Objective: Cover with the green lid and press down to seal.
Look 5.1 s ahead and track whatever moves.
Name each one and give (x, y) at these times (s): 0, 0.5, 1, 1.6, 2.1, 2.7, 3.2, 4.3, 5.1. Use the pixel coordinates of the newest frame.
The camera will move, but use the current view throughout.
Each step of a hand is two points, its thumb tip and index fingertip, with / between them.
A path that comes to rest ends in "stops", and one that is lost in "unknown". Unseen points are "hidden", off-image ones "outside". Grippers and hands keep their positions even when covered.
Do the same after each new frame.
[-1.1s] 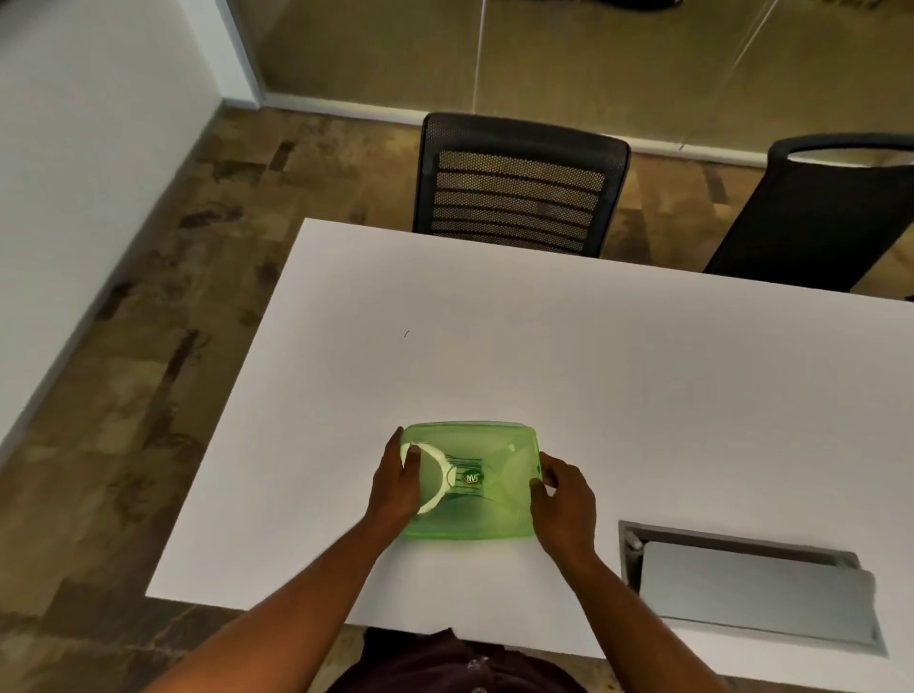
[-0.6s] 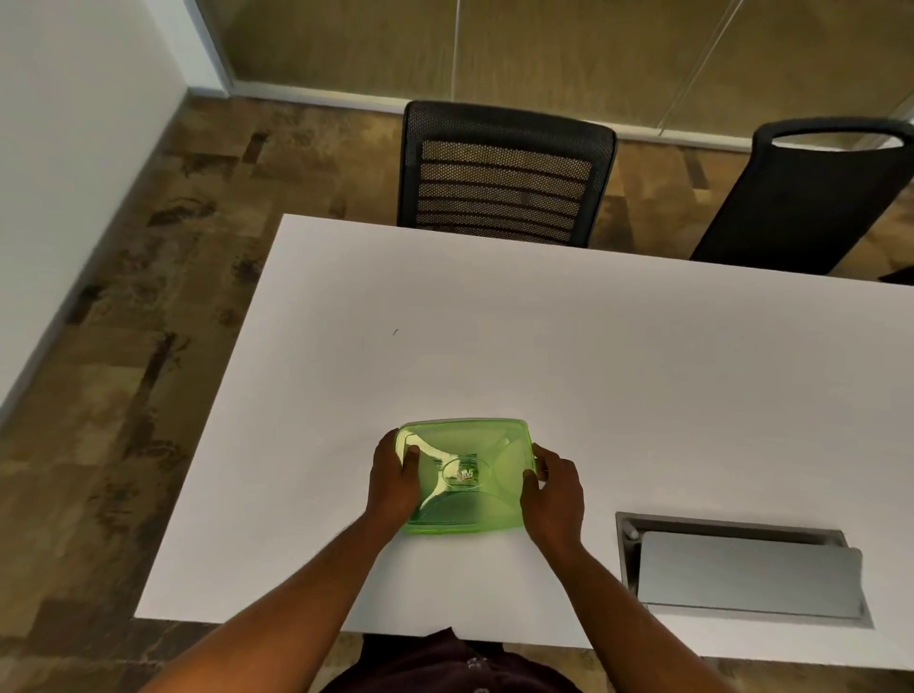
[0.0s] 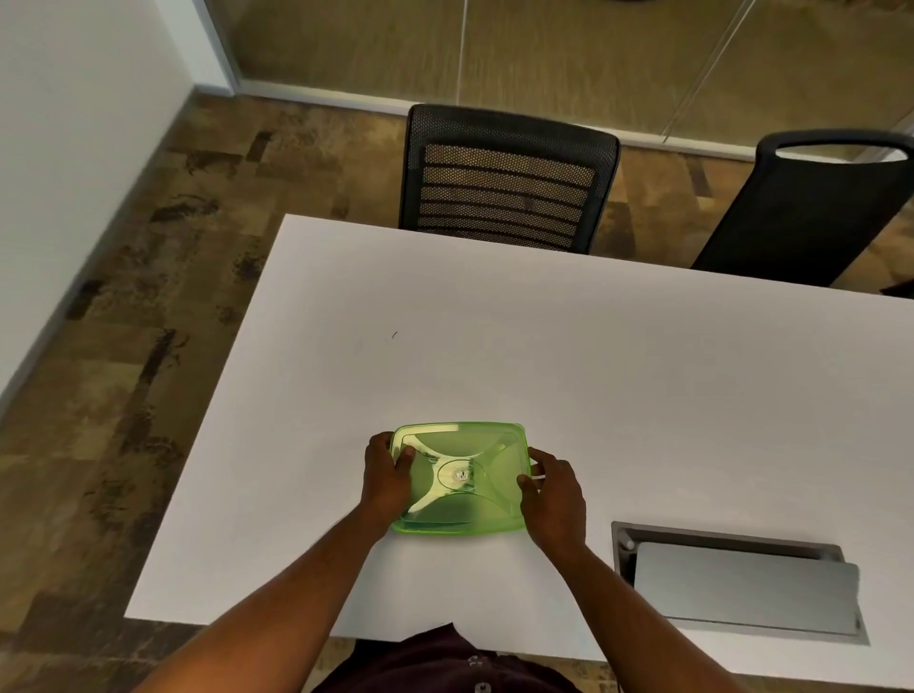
left hand: (406, 450)/(396, 441) (418, 458)/(391, 420) (417, 532)/(414, 422) (421, 527)/(416, 422) (442, 533)/(450, 416) (440, 532)/(448, 415) (419, 530)/(413, 410) (451, 531)/(461, 419) (439, 529)/(447, 415)
right hand: (523, 479)/(527, 454) (522, 480)/(538, 433) (524, 527)/(508, 416) (523, 520)/(506, 411) (480, 531)/(466, 417) (479, 531)/(472, 416) (501, 538)/(512, 417) (515, 533)/(519, 423) (462, 535)/(471, 420)

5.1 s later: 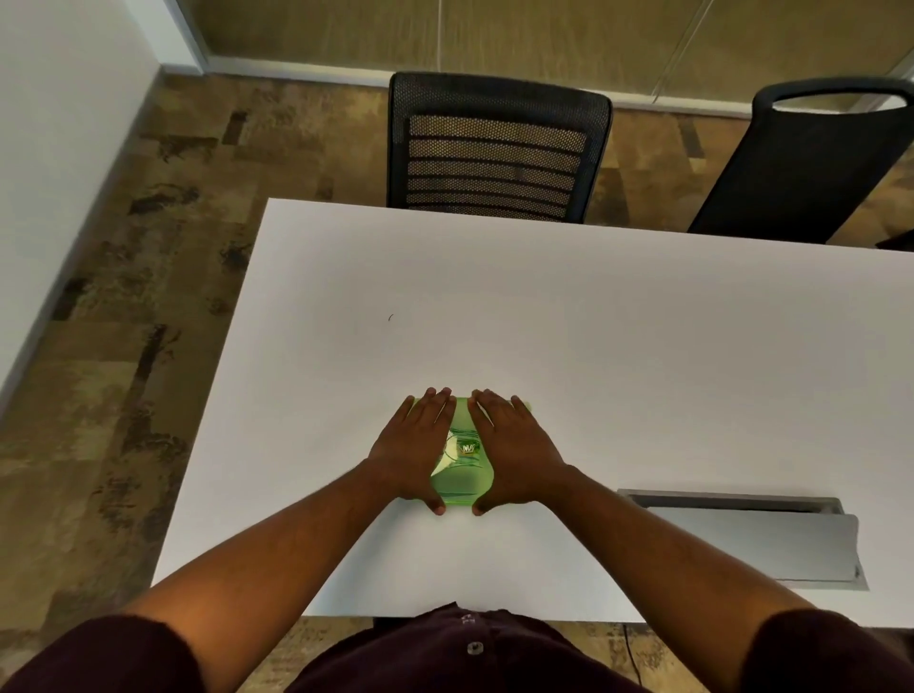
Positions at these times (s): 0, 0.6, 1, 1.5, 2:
translucent green lid: (466, 451) (465, 452) (463, 451) (465, 450) (481, 350)
plastic food container: (466, 456) (466, 456) (466, 456) (465, 454) (481, 354)
left hand: (448, 507)/(449, 395) (441, 505)/(452, 398) (429, 457)/(397, 399) (389, 421)/(412, 442) (410, 319)/(426, 335)
right hand: (471, 512)/(474, 398) (470, 509)/(471, 400) (486, 449)/(518, 398) (535, 424)/(521, 443) (545, 326)/(528, 341)

